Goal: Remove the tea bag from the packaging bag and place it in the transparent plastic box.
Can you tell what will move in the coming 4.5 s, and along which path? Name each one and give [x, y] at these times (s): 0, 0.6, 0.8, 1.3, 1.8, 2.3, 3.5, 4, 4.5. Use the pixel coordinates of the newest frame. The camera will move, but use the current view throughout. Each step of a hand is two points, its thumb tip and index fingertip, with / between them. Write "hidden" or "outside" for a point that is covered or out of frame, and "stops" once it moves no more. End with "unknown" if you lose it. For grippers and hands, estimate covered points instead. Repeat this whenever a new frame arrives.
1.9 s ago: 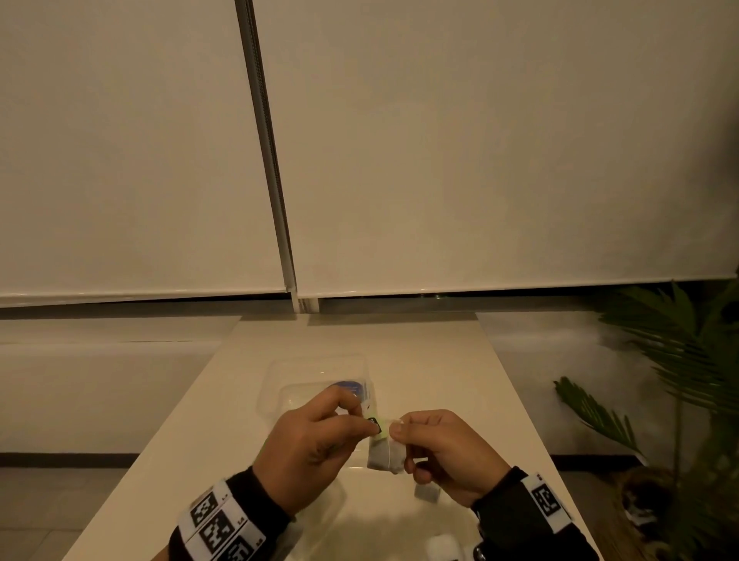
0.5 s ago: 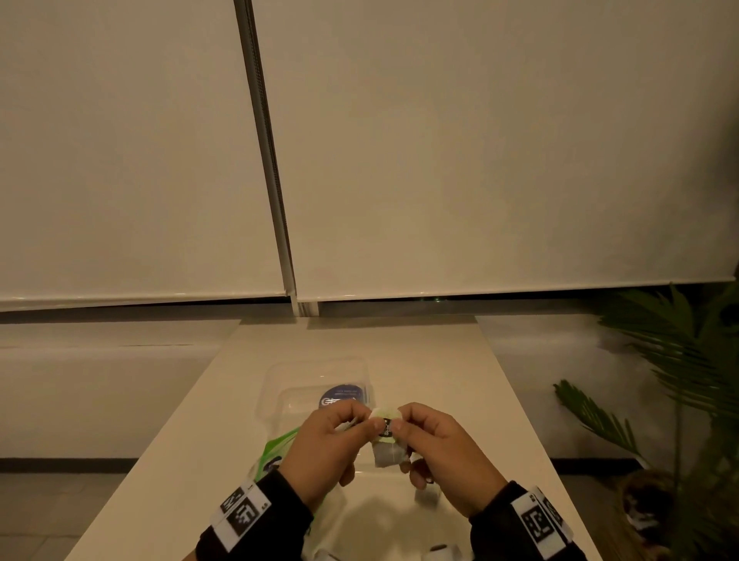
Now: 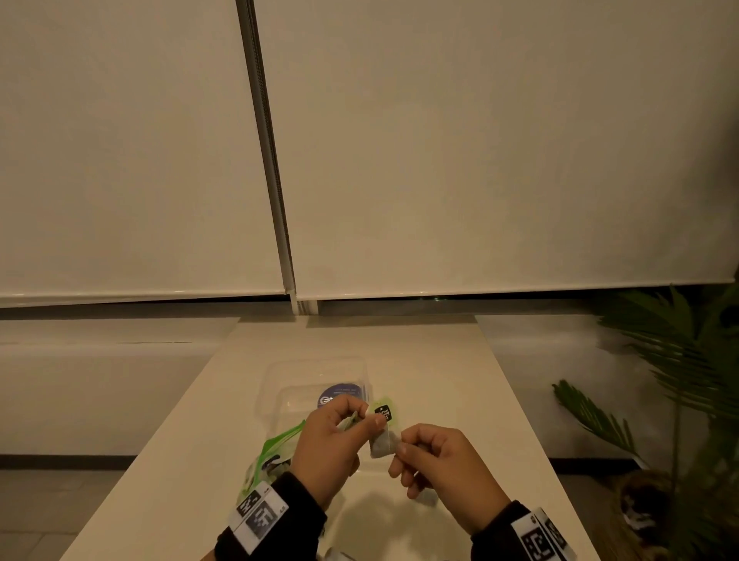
tea bag with green tag: [385, 431] [401, 442] [406, 435] [429, 476] [429, 488] stops
tea bag with green tag: hidden hidden hidden hidden hidden hidden [383, 454] [390, 446] [400, 443]
left hand: [378, 417]/[367, 426] [405, 439]/[397, 441] [406, 445]/[411, 444] [411, 505]/[410, 492] [419, 529]/[433, 517] [424, 547]/[436, 513] [386, 446]/[403, 417] [394, 437]/[403, 441] [392, 431]/[419, 435]
right hand: [399, 449]/[391, 461] [408, 427]/[404, 427] [417, 420]/[414, 422] [432, 464]/[430, 470] [436, 479]/[432, 480] [436, 465]/[433, 472] [402, 442]/[409, 449] [404, 430]/[406, 432] [405, 428]/[415, 441]

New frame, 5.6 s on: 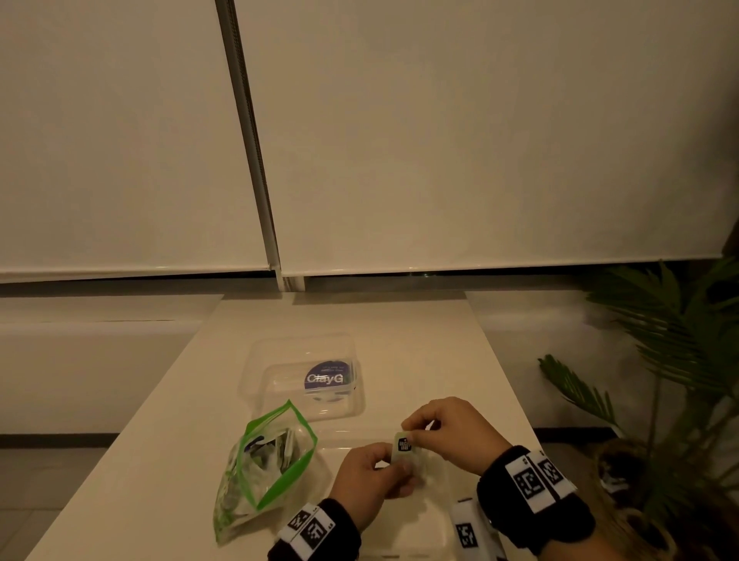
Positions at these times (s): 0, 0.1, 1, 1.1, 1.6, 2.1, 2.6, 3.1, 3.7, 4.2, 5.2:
green-rimmed zip packaging bag: [263, 470] [263, 470] [263, 470] [263, 470] [263, 470] [263, 470] [263, 470] [263, 470] [263, 470] [266, 465] [283, 486]
tea bag with green tag: [403, 452] [408, 458] [415, 469] stops
left hand: [406, 467]/[412, 469] [410, 473]/[415, 474] [430, 526]/[426, 475] [430, 525]/[426, 474] [424, 527]/[430, 504] [424, 529]/[425, 484] [422, 529]/[415, 479] [422, 524]/[411, 476] [315, 472]/[317, 454] [260, 455]/[261, 447] [358, 469]/[370, 448]
right hand: [408, 433]/[399, 431] [408, 439]/[401, 441] [423, 452]/[417, 458] [422, 449]/[418, 457] [442, 430]/[431, 430] [433, 438]/[433, 435] [435, 438]/[437, 437] [429, 434]/[433, 438] [314, 429]/[300, 421] [283, 449]/[278, 447] [410, 405]/[404, 408]

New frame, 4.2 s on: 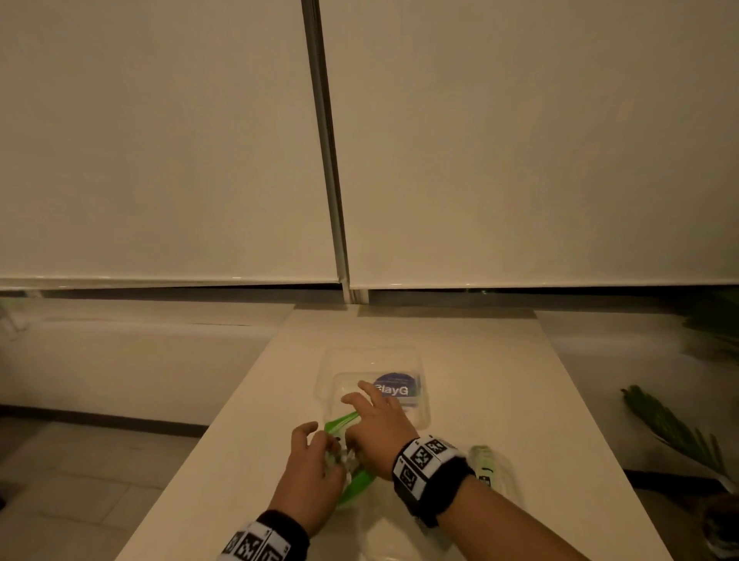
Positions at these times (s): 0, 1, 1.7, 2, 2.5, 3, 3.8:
green-rimmed zip packaging bag: [344, 465] [359, 474] stops
tea bag with green tag: hidden [471, 434] [464, 486] [462, 491] [447, 475] [459, 441] [491, 426]
tea bag with green tag: hidden [427, 485] [425, 432] [417, 419] [415, 401] [441, 462] [418, 487]
left hand: [339, 455]/[340, 447] [436, 479]/[448, 460] [442, 449]/[447, 456] [443, 438]/[449, 451] [439, 412]/[450, 429] [472, 478]/[480, 494] [457, 500]/[457, 500]
right hand: [358, 452]/[353, 450] [489, 421]/[484, 424] [454, 475]/[461, 462] [461, 485]/[462, 466] [437, 464]/[432, 467] [468, 426]/[474, 437] [499, 410]/[502, 421]

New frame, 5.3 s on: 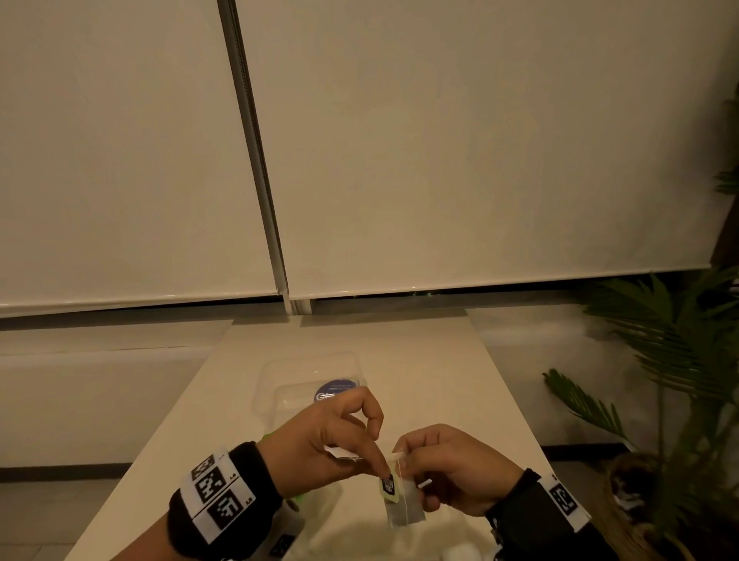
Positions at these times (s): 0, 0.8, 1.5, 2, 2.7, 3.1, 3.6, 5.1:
tea bag with green tag: [402, 494] [403, 445] [400, 441] [408, 436] [408, 443] [425, 479] [423, 492] hidden
tea bag with green tag: hidden [359, 446] [354, 441] [365, 451] [374, 459] [393, 495] hidden [413, 463]
left hand: [384, 464]/[393, 466] [399, 439]/[386, 454] [390, 432]/[400, 438] [401, 447]/[411, 453] [404, 460]/[409, 469] [410, 491]/[417, 498] [419, 526]/[433, 510] [406, 457]/[415, 476]
right hand: [395, 468]/[391, 474] [405, 423]/[397, 439] [403, 420]/[379, 427] [412, 418]/[407, 413] [413, 421]/[411, 418] [428, 460]/[420, 461] [430, 470]/[428, 477] [412, 440]/[409, 438]

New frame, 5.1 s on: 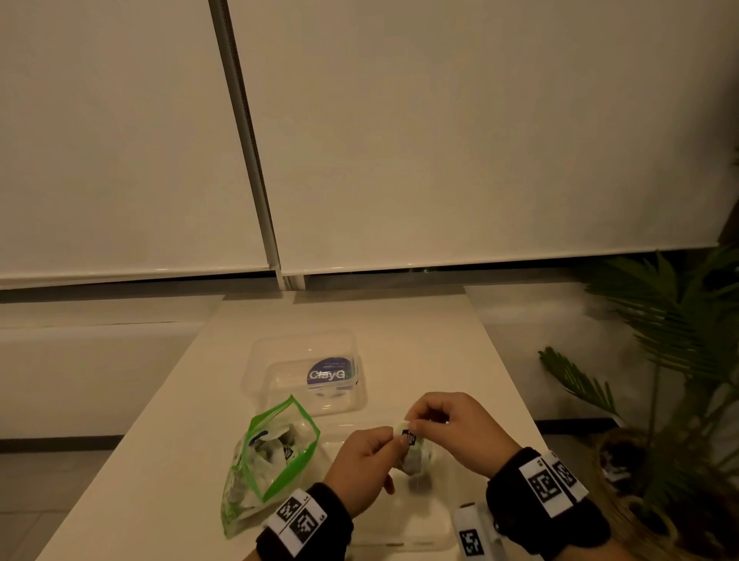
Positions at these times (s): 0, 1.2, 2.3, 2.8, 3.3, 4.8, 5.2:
green-rimmed zip packaging bag: [269, 463] [269, 463] [242, 453] [239, 452] [263, 469] stops
tea bag with green tag: [410, 451] [419, 477] stops
tea bag with green tag: hidden hidden hidden [302, 403] [373, 403] [407, 389] [406, 414]
tea bag with green tag: hidden hidden hidden hidden hidden [392, 403] [353, 434]
left hand: [402, 441]/[411, 460] [441, 524]/[433, 497] [261, 473]/[248, 495] [264, 433]/[257, 407] [359, 405]/[357, 414] [396, 408]/[403, 391] [359, 342]/[371, 353]
right hand: [408, 425]/[405, 423] [427, 449]/[429, 459] [277, 447]/[278, 433] [297, 397]/[299, 399] [370, 390]/[372, 395] [400, 384]/[399, 389] [400, 408]/[375, 353]

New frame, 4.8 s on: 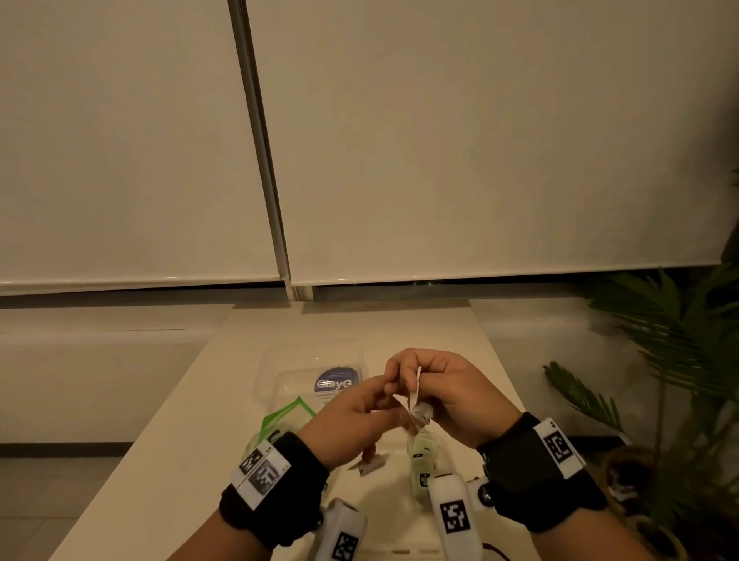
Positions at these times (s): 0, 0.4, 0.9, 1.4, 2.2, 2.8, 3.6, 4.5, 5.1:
tea bag with green tag: [417, 393] [415, 418] [410, 432] [409, 383] [402, 433] [409, 443] [401, 407] [413, 426] [420, 438]
tea bag with green tag: [402, 408] [365, 436] [369, 427] [380, 500] [390, 467] [384, 468] [376, 463] [367, 498] [381, 505]
left hand: [405, 412]/[412, 397] [371, 349]/[382, 359] [377, 355]/[384, 367] [396, 442]/[397, 450] [396, 396]/[395, 361] [381, 410]/[404, 416] [387, 391]/[396, 381] [401, 418]/[407, 424] [408, 423]/[413, 429]
right hand: [410, 389]/[409, 393] [409, 413]/[386, 359] [392, 408]/[382, 417] [411, 359]/[394, 371] [388, 418]/[395, 413] [394, 414]/[396, 424] [406, 391]/[390, 398] [413, 395]/[417, 411] [419, 417]/[416, 421]

